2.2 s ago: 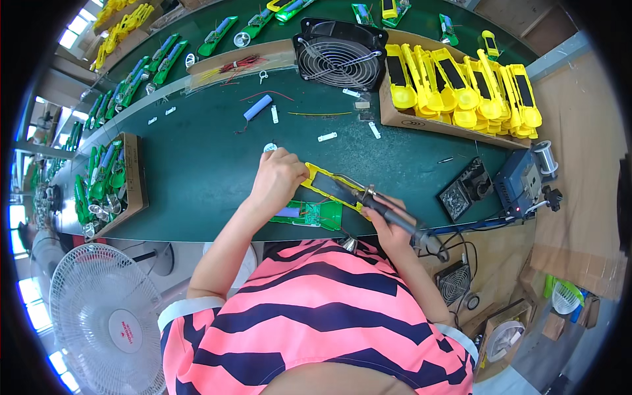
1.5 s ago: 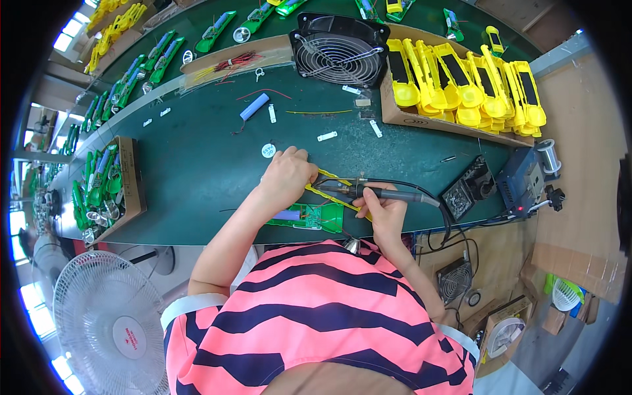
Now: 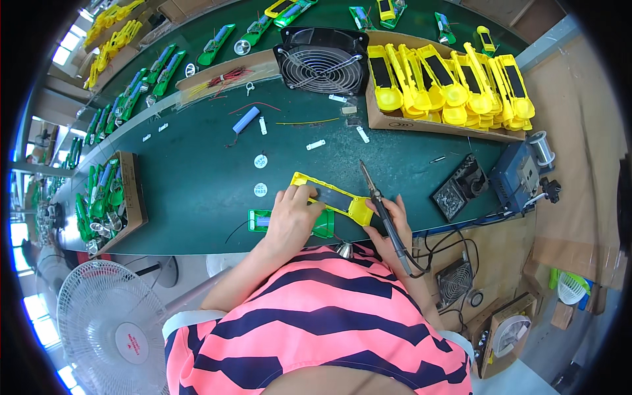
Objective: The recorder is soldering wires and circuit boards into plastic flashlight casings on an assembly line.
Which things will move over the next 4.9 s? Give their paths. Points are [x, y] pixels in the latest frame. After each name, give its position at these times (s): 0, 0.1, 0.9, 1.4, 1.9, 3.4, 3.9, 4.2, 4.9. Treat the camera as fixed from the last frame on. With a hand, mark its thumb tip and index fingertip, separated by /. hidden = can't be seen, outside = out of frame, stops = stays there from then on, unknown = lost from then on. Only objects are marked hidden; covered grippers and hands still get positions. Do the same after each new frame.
soldering iron: [383, 213] [383, 213] [391, 198] [384, 190] [395, 205] [383, 222] [387, 226] [387, 225] [397, 223]
yellow flashlight casing half: [333, 197] [333, 197] [310, 193] [309, 193] [309, 194] [314, 176] stops
green casing half with battery and circuit board: [291, 222] [291, 222] [291, 222] [291, 222] [291, 222] [314, 205] stops
left hand: [315, 214]/[318, 205] [318, 211]/[321, 204] [316, 199]/[318, 197] [315, 199]/[318, 196] [315, 197]/[317, 196] [319, 213]/[317, 209] [314, 214]/[311, 211] stops
right hand: [366, 227]/[379, 201] [367, 225]/[377, 199] [377, 201]/[379, 193] [368, 195]/[368, 187] [378, 207]/[380, 199] [367, 223]/[371, 211] [376, 226]/[381, 218] [374, 224]/[378, 215] [387, 225]/[392, 213]

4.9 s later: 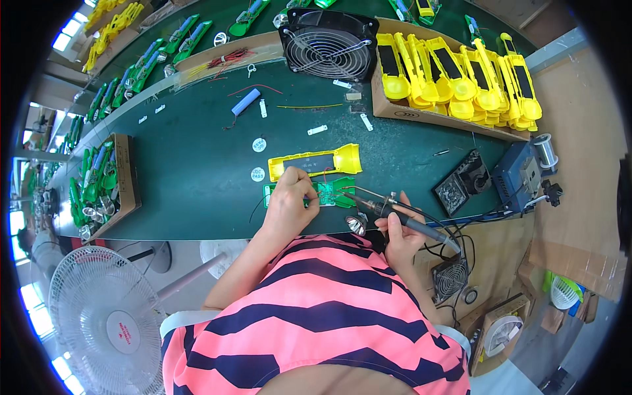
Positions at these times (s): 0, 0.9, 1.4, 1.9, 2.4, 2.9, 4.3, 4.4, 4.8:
soldering iron: [397, 215] [391, 218] [396, 217] [393, 216] [389, 216] [386, 214] [448, 203] [448, 201] [447, 198]
yellow flashlight casing half: [314, 163] [314, 163] [314, 163] [314, 163] [314, 163] [314, 163] [315, 195] [315, 189] outside
green casing half with battery and circuit board: [313, 194] [313, 194] [313, 194] [313, 194] [313, 194] [313, 194] [317, 207] [321, 203] outside
left hand: [311, 200]/[309, 198] [266, 205]/[268, 193] [232, 216]/[209, 190] [313, 206]/[316, 201] [315, 201]/[316, 200] [316, 200]/[317, 199] [289, 209]/[274, 191] [290, 207]/[276, 191] [248, 17]/[229, 9]
right hand: [387, 217]/[392, 205] [381, 219]/[387, 207] [386, 217]/[391, 208] [383, 213]/[388, 206] [378, 213]/[383, 207] [377, 211]/[380, 202] [441, 197]/[443, 192] stops

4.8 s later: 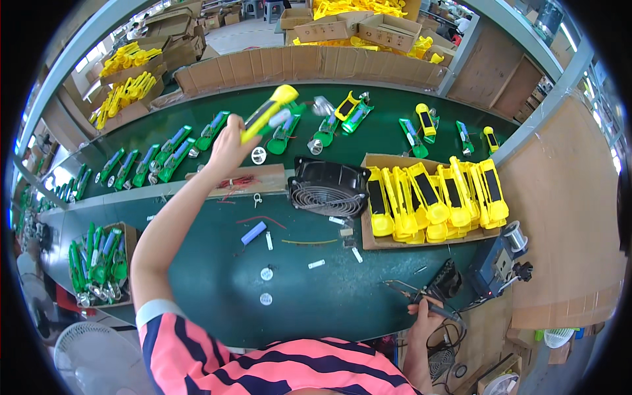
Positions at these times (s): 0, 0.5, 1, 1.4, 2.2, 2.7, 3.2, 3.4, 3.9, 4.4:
soldering iron: [427, 302] [428, 305] [422, 226] [450, 224] [369, 320] [361, 304] [358, 304] [358, 304] [378, 321] [377, 318]
yellow flashlight casing half: [267, 113] [281, 119] stops
green casing half with battery and circuit board: [275, 119] [288, 114] [288, 114] [288, 114] [288, 114] hidden hidden hidden hidden hidden
yellow flashlight casing half: hidden hidden hidden [425, 211] [327, 309] [324, 309] [322, 308] [322, 308] [328, 310] [328, 309]
green casing half with battery and circuit board: [283, 132] [291, 135] [326, 252] [310, 331] [315, 347] stops
left hand: [256, 142]/[240, 130] [288, 135]/[296, 131] [282, 253]/[304, 223] [308, 327]/[313, 292] [298, 300]/[299, 298] [292, 306]/[293, 306] [288, 307]/[293, 305] [286, 307]/[291, 305] stops
right hand: [423, 299]/[425, 297] [424, 302]/[426, 299] [406, 233]/[423, 218] [426, 223]/[431, 206] [357, 323]/[361, 309] [354, 302]/[351, 300] [346, 303]/[344, 300] [346, 303]/[345, 301] [364, 323]/[372, 311] [358, 324]/[370, 305]

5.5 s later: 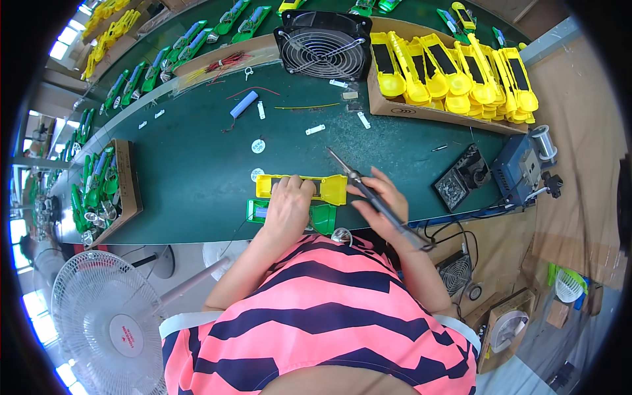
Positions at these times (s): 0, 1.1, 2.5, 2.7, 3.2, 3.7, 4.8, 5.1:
soldering iron: [373, 197] [378, 174] [364, 189] [374, 196] [385, 215] [381, 212] [389, 213] [387, 213]
yellow flashlight casing half: [301, 188] [303, 189] [310, 168] stops
green casing half with battery and circuit board: [292, 214] [292, 214] [301, 196] stops
left hand: [306, 195]/[308, 192] [307, 193]/[312, 193] [312, 196]/[311, 192] [317, 201]/[314, 198] [306, 203]/[304, 198] [307, 203]/[303, 199] [302, 210]/[290, 206] [258, 205]/[254, 198]
right hand: [354, 205]/[361, 183] [363, 180]/[364, 174] [343, 211]/[345, 171] [350, 213]/[361, 183] [372, 216]/[379, 204] [369, 212]/[375, 199] [377, 213]/[384, 202] [375, 213]/[382, 201]

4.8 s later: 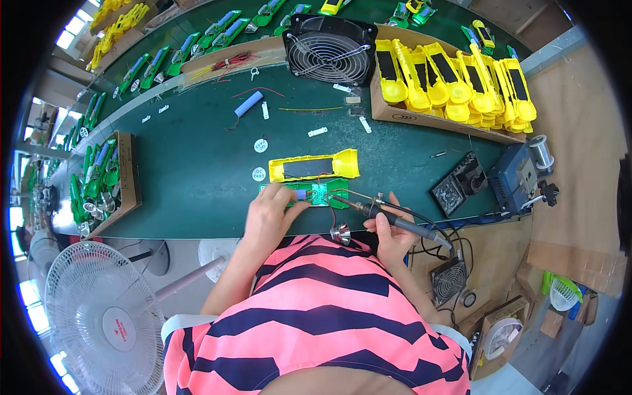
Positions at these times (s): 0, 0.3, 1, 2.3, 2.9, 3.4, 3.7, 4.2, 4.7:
soldering iron: [387, 216] [385, 216] [386, 212] [399, 207] [433, 201] [438, 200] [435, 200] [437, 198] [463, 94]
yellow flashlight casing half: [314, 167] [314, 167] [314, 167] [314, 167] [308, 178] outside outside outside outside
green casing half with battery and circuit board: [307, 194] [307, 194] [307, 194] [307, 194] [318, 196] outside outside outside outside
green casing half with battery and circuit board: [268, 12] [268, 12] [268, 12] [268, 12] [268, 12] [268, 12] [268, 12] outside [275, 175]
left hand: [302, 210]/[290, 205] [259, 202]/[255, 195] [305, 213]/[314, 202] [305, 203]/[312, 192] [287, 208]/[274, 191] [264, 10]/outside [280, 9]/[267, 3] outside [318, 193]/[344, 178]
right hand: [376, 216]/[382, 205] [374, 215]/[381, 204] [378, 211]/[383, 201] [390, 206]/[394, 197] [428, 198]/[432, 192] [430, 196]/[435, 193] [425, 196]/[431, 194] [427, 198]/[439, 188] [461, 89]/[464, 71]

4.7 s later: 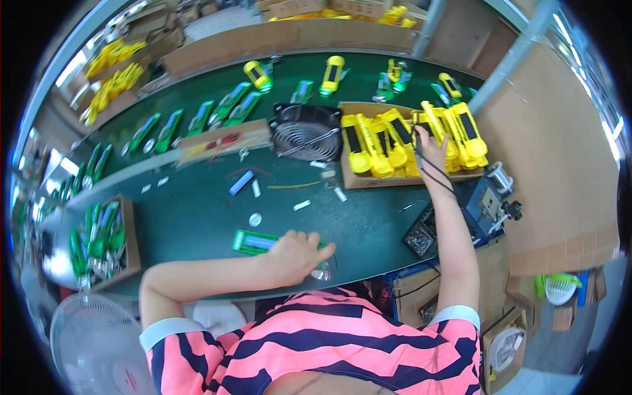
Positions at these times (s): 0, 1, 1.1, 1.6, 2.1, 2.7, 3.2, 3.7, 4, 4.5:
soldering iron: [419, 148] [356, 262] [354, 259] [347, 254] [347, 253] [362, 262] [363, 261] [363, 261] [354, 256] [374, 249]
yellow flashlight casing half: [403, 135] [310, 260] [310, 259] [309, 259] [310, 259] [315, 260] [315, 259] [315, 259] [306, 254] [300, 256]
green casing half with battery and circuit board: [272, 245] [282, 275] stops
left hand: [307, 257]/[327, 242] [279, 254]/[279, 253] [280, 254]/[280, 254] [281, 253]/[280, 253] [280, 252]/[280, 253] [280, 253]/[281, 254] [279, 255]/[282, 253] [298, 282]/[301, 277] [308, 266]/[311, 262] [306, 259]/[307, 258]
right hand: [417, 144]/[416, 127] [340, 265]/[343, 252] [340, 261]/[340, 252] [336, 254]/[334, 251] [335, 255]/[333, 251] [344, 275]/[351, 251] [345, 273]/[353, 249] [347, 275]/[350, 249] [341, 267]/[341, 242] [362, 254]/[364, 245]

